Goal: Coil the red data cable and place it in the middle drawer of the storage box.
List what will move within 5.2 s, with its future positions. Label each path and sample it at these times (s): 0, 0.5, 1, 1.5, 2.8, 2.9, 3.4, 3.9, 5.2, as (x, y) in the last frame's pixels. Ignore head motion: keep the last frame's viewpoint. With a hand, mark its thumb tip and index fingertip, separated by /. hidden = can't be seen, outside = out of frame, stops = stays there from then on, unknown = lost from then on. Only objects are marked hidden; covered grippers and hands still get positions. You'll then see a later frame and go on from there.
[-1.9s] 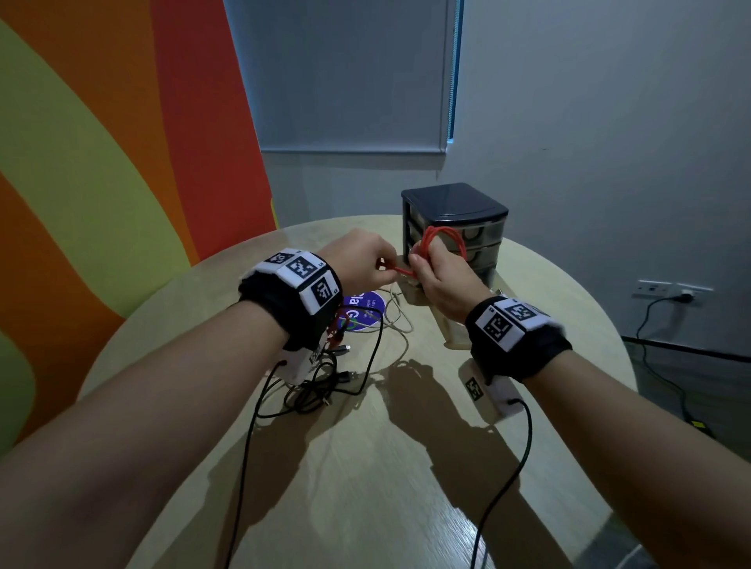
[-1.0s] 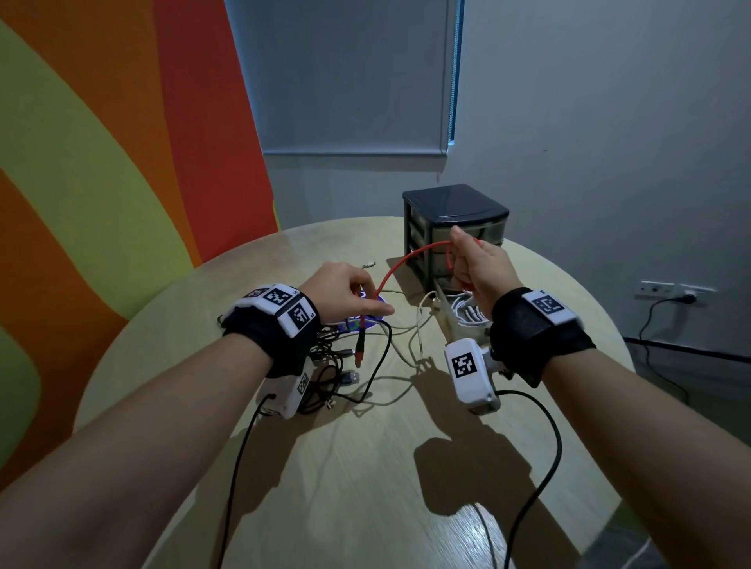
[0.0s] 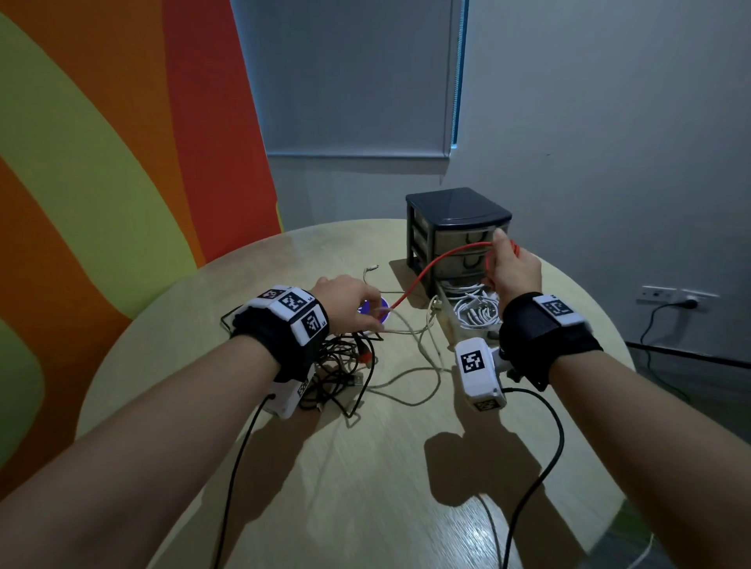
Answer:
red data cable: (458, 250) (470, 263) (479, 242) (477, 194) (468, 255) (460, 268) (446, 293) (447, 286) (474, 273)
black data cable: (340, 368) (346, 357) (341, 368) (370, 367) (360, 359) (360, 359) (360, 359) (360, 359) (379, 370)
thin off-white cable: (411, 352) (388, 316) (385, 356) (411, 360) stops
left hand: (385, 319)/(373, 313) (364, 264)/(353, 267) (336, 308)/(347, 306) (417, 266)/(424, 271) (370, 234)/(380, 238) (370, 210)/(379, 207) (394, 261)/(399, 264) (413, 300)/(405, 301) (395, 301)/(393, 306)
right hand: (495, 231)/(490, 256) (522, 250)/(514, 276) (530, 219)/(514, 252) (514, 183)/(505, 211) (482, 237)/(486, 256) (471, 246)/(472, 265) (443, 267)/(439, 281) (440, 263)/(441, 269) (518, 260)/(516, 278)

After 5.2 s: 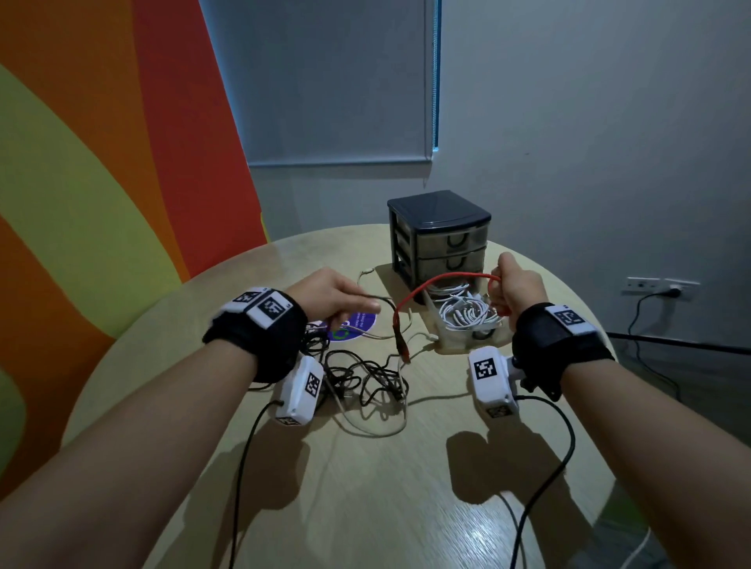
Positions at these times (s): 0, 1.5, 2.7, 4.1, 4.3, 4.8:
red data cable: (455, 275) (443, 313) (429, 312) (462, 325) (461, 334) (457, 321)
black data cable: (361, 378) (397, 410) stops
left hand: (377, 307)/(375, 312) (402, 277)/(413, 285) (420, 283)/(421, 298) (481, 297)/(458, 287) (486, 294)/(463, 288) (464, 258)/(449, 299)
right hand: (497, 260)/(495, 278) (431, 292)/(421, 306) (428, 274)/(420, 291) (456, 263)/(430, 284) (467, 242)/(427, 299) (451, 266)/(432, 296)

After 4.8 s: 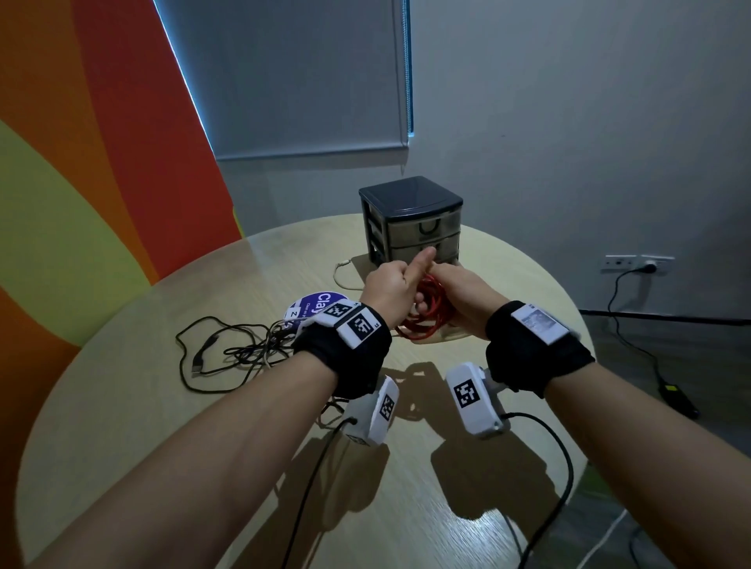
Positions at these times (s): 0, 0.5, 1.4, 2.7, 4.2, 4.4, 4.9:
red data cable: (427, 310) (424, 303) (424, 277) (416, 291) (427, 290) (421, 296) (430, 302)
left hand: (431, 245)/(418, 288) (424, 252)/(421, 284) (413, 244)/(420, 273) (414, 274)/(416, 283) (405, 276)/(410, 273) (408, 269)/(412, 293) (426, 295)/(425, 306)
right hand: (418, 254)/(401, 286) (422, 265)/(414, 277) (439, 255)/(414, 268) (424, 256)/(409, 281) (429, 257)/(419, 269) (419, 262)/(417, 271) (415, 266)/(419, 274)

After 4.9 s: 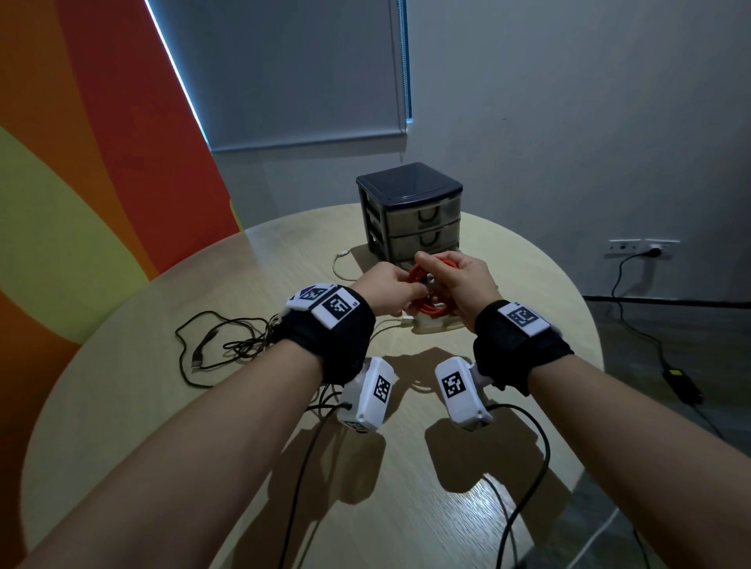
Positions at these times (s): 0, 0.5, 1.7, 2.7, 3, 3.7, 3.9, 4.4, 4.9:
red data cable: (431, 291) (434, 280) (410, 274) (412, 280) (418, 267) (408, 263) (413, 268) (415, 273) (419, 277)
left hand: (426, 284)/(426, 296) (425, 263)/(432, 284) (397, 262)/(395, 276) (419, 272)/(421, 265) (419, 254)/(405, 252) (399, 250)/(398, 246) (403, 256)/(405, 250) (409, 259)/(406, 258) (414, 263)/(417, 262)
right hand: (414, 254)/(418, 263) (420, 259)/(419, 260) (405, 290)/(403, 303) (416, 281)/(407, 283) (423, 263)/(411, 269) (415, 285)/(412, 266) (421, 292)/(412, 271) (417, 283)/(407, 272) (427, 272)/(413, 268)

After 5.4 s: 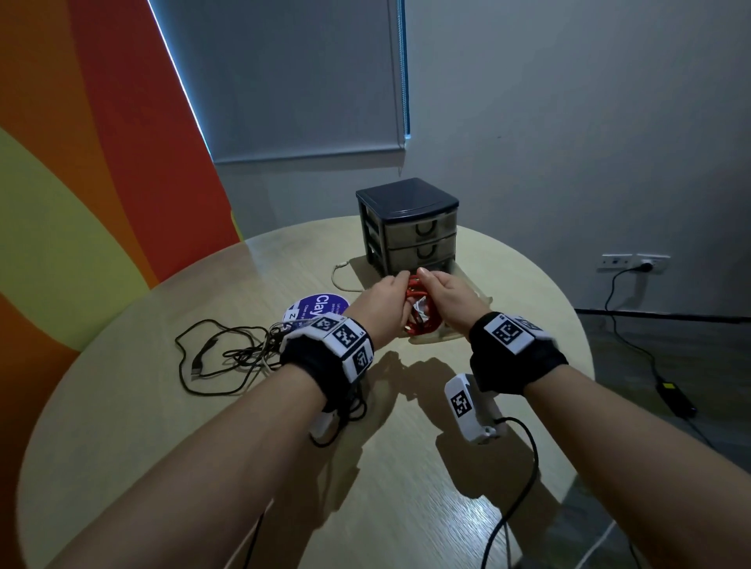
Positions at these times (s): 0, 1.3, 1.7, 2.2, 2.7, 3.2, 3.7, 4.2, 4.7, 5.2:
red data cable: (421, 307) (414, 295) (421, 297) (429, 303) (436, 311) (427, 286) (407, 263) (406, 259) (413, 251) (434, 266)
translucent middle drawer: (424, 251) (424, 251) (424, 251) (424, 251) (424, 251) (424, 251) (426, 245) (430, 250) (440, 266) (447, 276)
left hand: (412, 295)/(410, 273) (414, 283)/(417, 285) (421, 300)/(423, 292) (429, 287)/(434, 289) (434, 283)/(447, 291) (414, 254)/(421, 278) (383, 248)/(397, 266) (383, 247)/(397, 261) (393, 237)/(397, 247) (418, 241)/(418, 243)
right hand: (417, 267)/(408, 293) (425, 264)/(406, 279) (439, 266)/(427, 287) (442, 269)/(428, 294) (440, 272)/(430, 300) (432, 250)/(424, 274) (433, 263)/(423, 251) (434, 279)/(425, 254) (465, 282)/(445, 281) (467, 283)/(453, 290)

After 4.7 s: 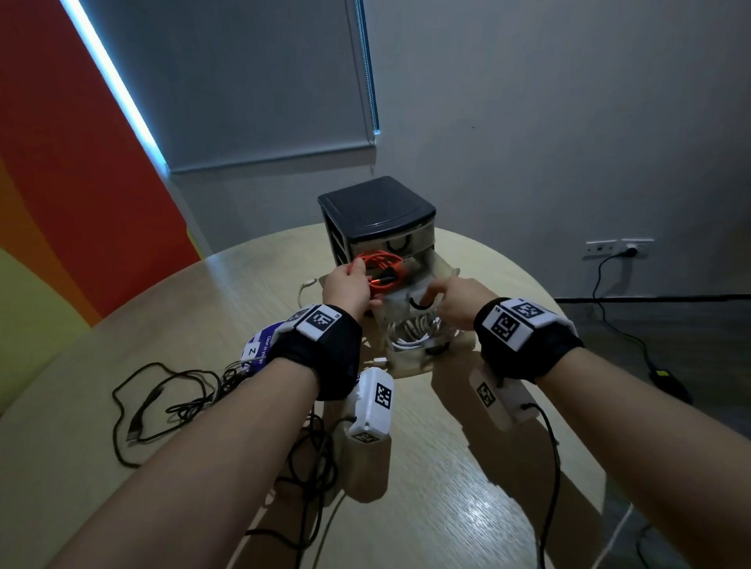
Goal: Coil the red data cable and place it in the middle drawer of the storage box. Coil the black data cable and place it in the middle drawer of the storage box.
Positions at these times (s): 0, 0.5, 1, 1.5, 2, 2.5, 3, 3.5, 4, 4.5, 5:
red data cable: (381, 271) (408, 286) (408, 285) (408, 279) (411, 290) (403, 293) stops
black data cable: (307, 469) (307, 469) (307, 469) (307, 469) (307, 469) (307, 469) (307, 469) (307, 469) (276, 463) (328, 460) (314, 442)
left hand: (357, 256)/(364, 266) (387, 258)/(388, 259) (394, 263)/(388, 263) (396, 264)/(397, 270) (392, 286)/(394, 287) (374, 266)/(387, 262) (269, 348)/(285, 346) (239, 368)/(241, 377) (252, 430)/(253, 427) (100, 261)/(112, 275) (275, 421)/(245, 386)
right hand: (444, 304)/(422, 302) (447, 305)/(432, 313) (408, 289)/(422, 291) (406, 295)/(416, 296) (428, 283)/(415, 286) (408, 264)/(406, 271) (333, 362)/(336, 367) (299, 445)/(277, 419) (290, 452)/(297, 437) (333, 423)/(320, 428) (323, 400)/(292, 411)

